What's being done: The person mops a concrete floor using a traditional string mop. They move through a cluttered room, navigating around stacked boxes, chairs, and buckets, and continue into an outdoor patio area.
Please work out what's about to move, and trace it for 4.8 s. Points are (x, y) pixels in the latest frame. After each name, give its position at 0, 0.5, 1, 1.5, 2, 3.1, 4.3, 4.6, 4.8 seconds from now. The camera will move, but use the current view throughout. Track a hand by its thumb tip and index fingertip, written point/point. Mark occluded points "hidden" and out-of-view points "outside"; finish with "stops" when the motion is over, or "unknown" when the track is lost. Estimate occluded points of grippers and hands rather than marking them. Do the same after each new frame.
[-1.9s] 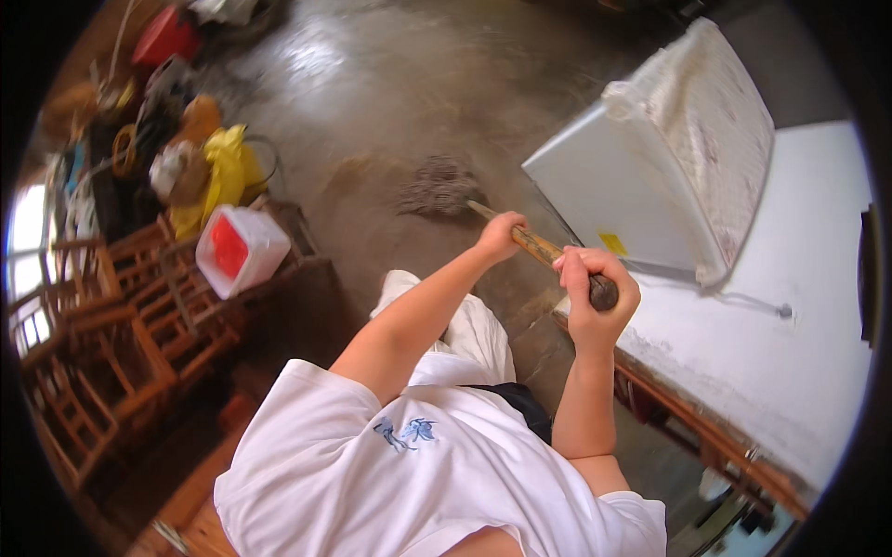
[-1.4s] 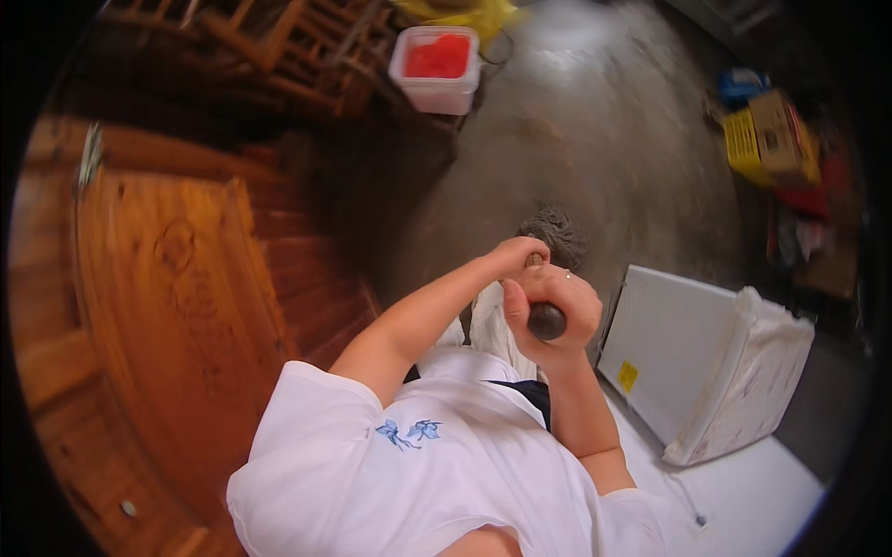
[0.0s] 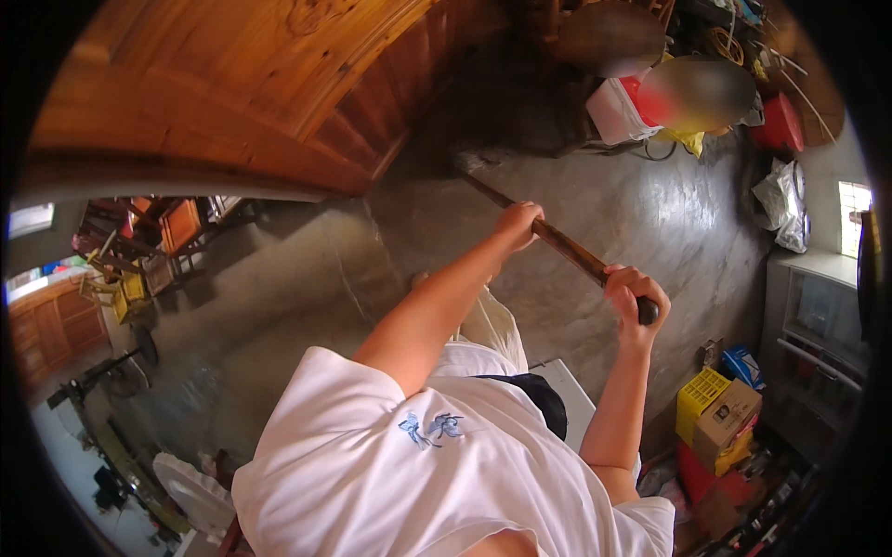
string mop with wooden handle: (502, 202) (352, 303) (418, 289) (666, 264) (723, 201) (759, 165) (761, 234) (738, 253) (739, 268)
carved wooden door with metal latch: (258, 77) (258, 77) (258, 77) (258, 77) (258, 77) (341, 10) (392, 309) (401, 353) (401, 353)
left hand: (543, 230)/(540, 219) (386, 297)/(379, 296) (429, 281)/(425, 279) (639, 273)/(641, 269) (612, 164)/(615, 146) outside (590, 314)/(579, 300) (707, 277)/(701, 250) (717, 267)/(713, 258)
right hand: (620, 285)/(628, 302) (400, 291)/(402, 294) (493, 281)/(498, 287) (737, 319)/(737, 327) (713, 210)/(716, 221) (763, 138)/(764, 149) (759, 202)/(757, 205) (770, 265)/(770, 268) (782, 280)/(782, 286)

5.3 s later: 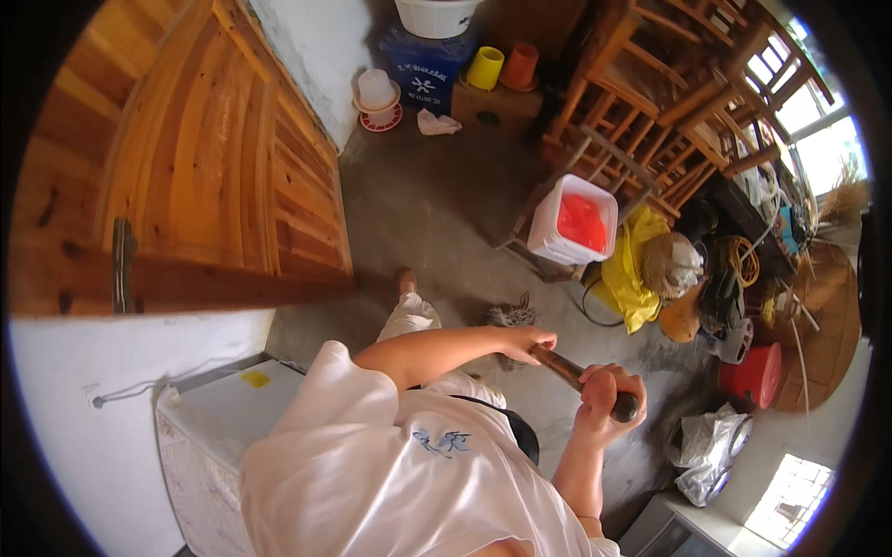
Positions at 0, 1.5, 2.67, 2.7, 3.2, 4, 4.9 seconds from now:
string mop with wooden handle: (537, 351) (422, 174) (348, 138) (346, 139) (359, 148) (382, 94) (455, 47)
small white plastic bag: (438, 124) (438, 124) (440, 131) (437, 135) (414, 6) outside outside
left hand: (536, 366)/(547, 350) (434, 199)/(429, 196) (316, 130)/(316, 134) (317, 132)/(318, 136) (370, 145)/(367, 153) (398, 139)/(391, 141) (475, 78)/(469, 74)
right hand: (609, 373)/(604, 390) (437, 121)/(440, 113) (446, 146)/(445, 142) (445, 147)/(445, 143) (431, 12)/(426, 11) (364, 17)/(373, 22) (483, 16)/(490, 14)

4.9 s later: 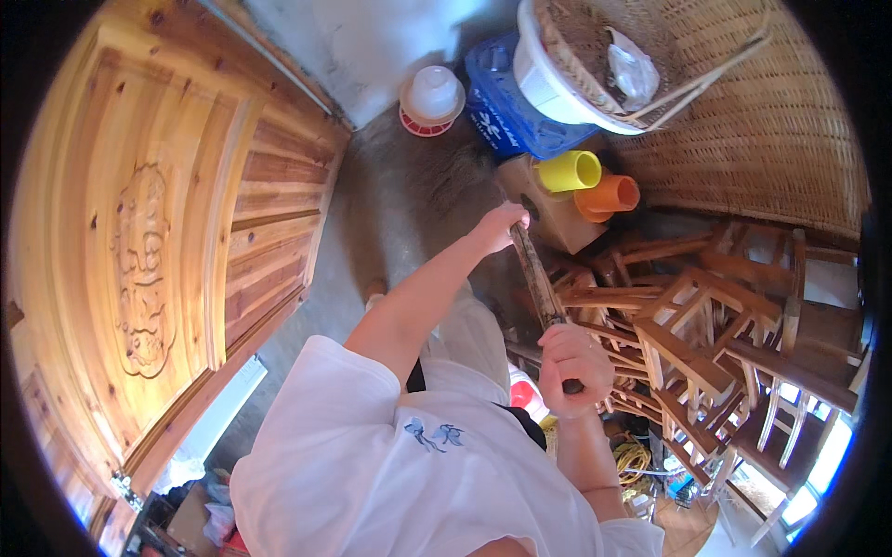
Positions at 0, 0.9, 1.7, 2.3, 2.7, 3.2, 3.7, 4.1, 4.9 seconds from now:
string mop with wooden handle: (519, 231) (369, 351) (524, 369) (396, 388) (336, 381) (382, 481) outside (322, 524) (362, 546)
carved wooden door with metal latch: (160, 251) (160, 251) (160, 251) (160, 251) (160, 251) (160, 251) (160, 251) (81, 440) outside
left hand: (526, 232)/(522, 226) (394, 323)/(386, 321) (508, 332)/(510, 331) (420, 341)/(418, 341) (352, 340)/(351, 337) (390, 451)/(394, 451) (335, 529)/(336, 538) (166, 474)/(133, 452) (412, 539)/outside
right hand: (552, 357)/(558, 372) (442, 432)/(445, 441) (519, 497)/(524, 505) (314, 487)/(321, 491) (347, 490)/(349, 492) outside outside (369, 542)/(357, 539) (405, 555)/(393, 551)

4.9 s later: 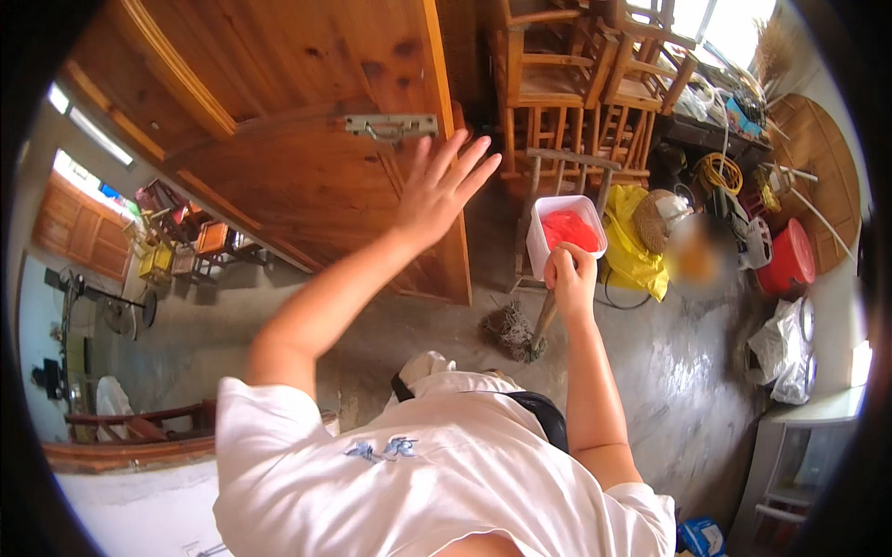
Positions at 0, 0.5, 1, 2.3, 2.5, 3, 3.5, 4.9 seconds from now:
string mop with wooden handle: (545, 317) (503, 246) (498, 272) (354, 368) (303, 373) (192, 351) (151, 338) (124, 405)
carved wooden door with metal latch: (293, 139) (312, 95) (349, 92) (177, 99) (177, 99) hidden hidden hidden
left hand: (467, 182)/(493, 160) (461, 76)/(462, 67) (421, 34)/(418, 33) (392, 359)/(400, 370) (347, 370)/(355, 374) (237, 350)/(235, 352) (177, 328)/(177, 330) (150, 394)/(151, 398)
right hand: (555, 249)/(553, 269) (504, 218)/(502, 233) (452, 245)/(454, 251) (254, 388)/(252, 372) (213, 380)/(211, 366) (133, 318)/(138, 314) (117, 308)/(119, 305) (91, 395)/(91, 393)

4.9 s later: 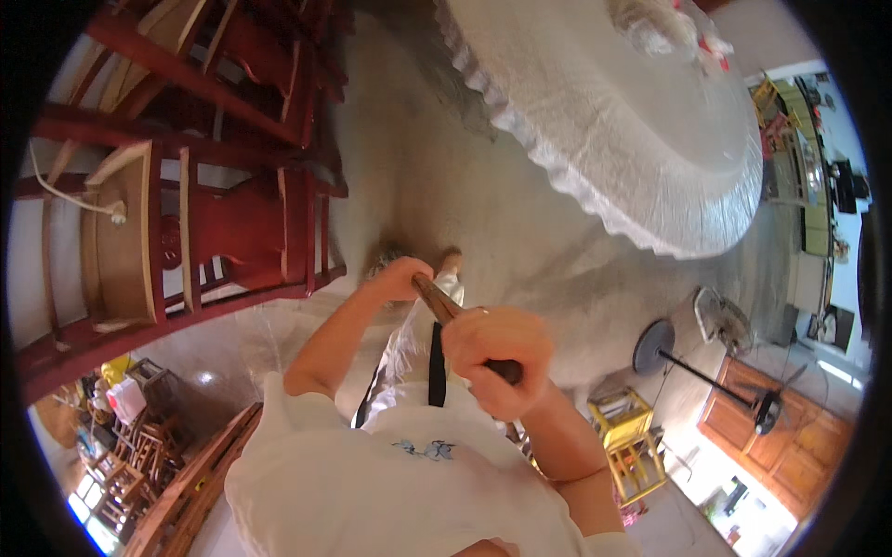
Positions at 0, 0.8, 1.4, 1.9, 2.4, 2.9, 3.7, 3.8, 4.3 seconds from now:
string mop with wooden handle: (420, 281) (481, 121) (639, 271) (696, 333) (663, 330) (495, 321) (678, 314) (690, 320) (693, 324)
left hand: (425, 294)/(424, 285) (480, 143)/(470, 132) (600, 265)/(599, 258) (664, 340)/(667, 331) (629, 323)/(630, 317) (495, 319)/(485, 306) (649, 312)/(647, 310) (660, 320)/(663, 320) (671, 337)/(674, 336)
right hand: (466, 365)/(480, 370) (536, 175)/(548, 185) (699, 339)/(698, 351) (705, 395)/(706, 403) (707, 403)/(703, 413) (625, 317)/(620, 331) (725, 394)/(714, 396) (725, 406)/(717, 408) (732, 416)/(724, 420)

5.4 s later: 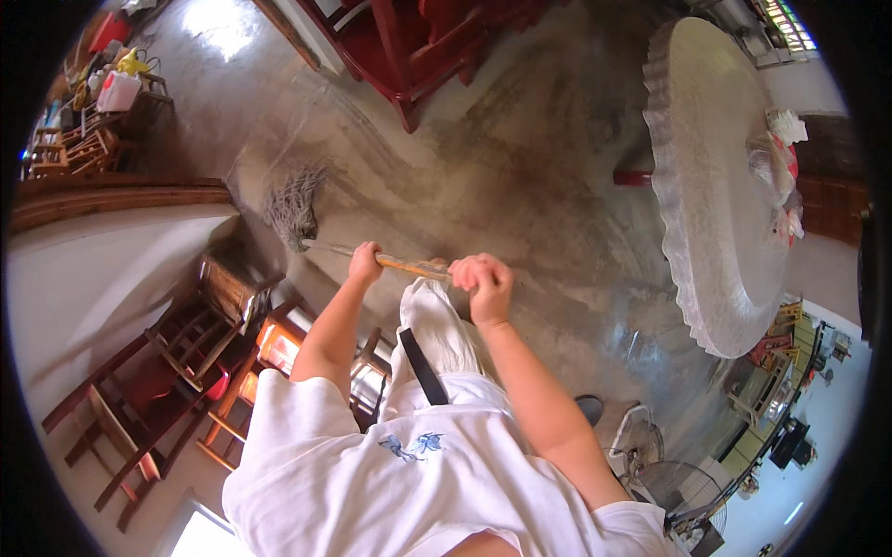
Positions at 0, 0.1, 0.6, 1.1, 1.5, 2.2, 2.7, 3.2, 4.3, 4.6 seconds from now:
string mop with wooden handle: (360, 255) (380, 262) (573, 318) (647, 354) (595, 354) (329, 351) (401, 352) (499, 402) (516, 422) (471, 357)
left hand: (380, 260)/(380, 252) (402, 265)/(402, 259) (562, 317)/(568, 310) (643, 366)/(647, 358) (600, 342)/(605, 333) (363, 305)/(356, 301) (429, 266)/(413, 271) (487, 345)/(480, 351) (491, 355)/(488, 363) (451, 270)/(449, 279)
right hand: (472, 263)/(475, 283) (513, 262)/(516, 284) (683, 386)/(670, 396) (712, 443)/(700, 453) (695, 447)/(680, 453) (389, 403)/(403, 405) (459, 364)/(493, 350) (474, 426)/(494, 412) (524, 446)/(543, 427) (552, 388)/(572, 360)

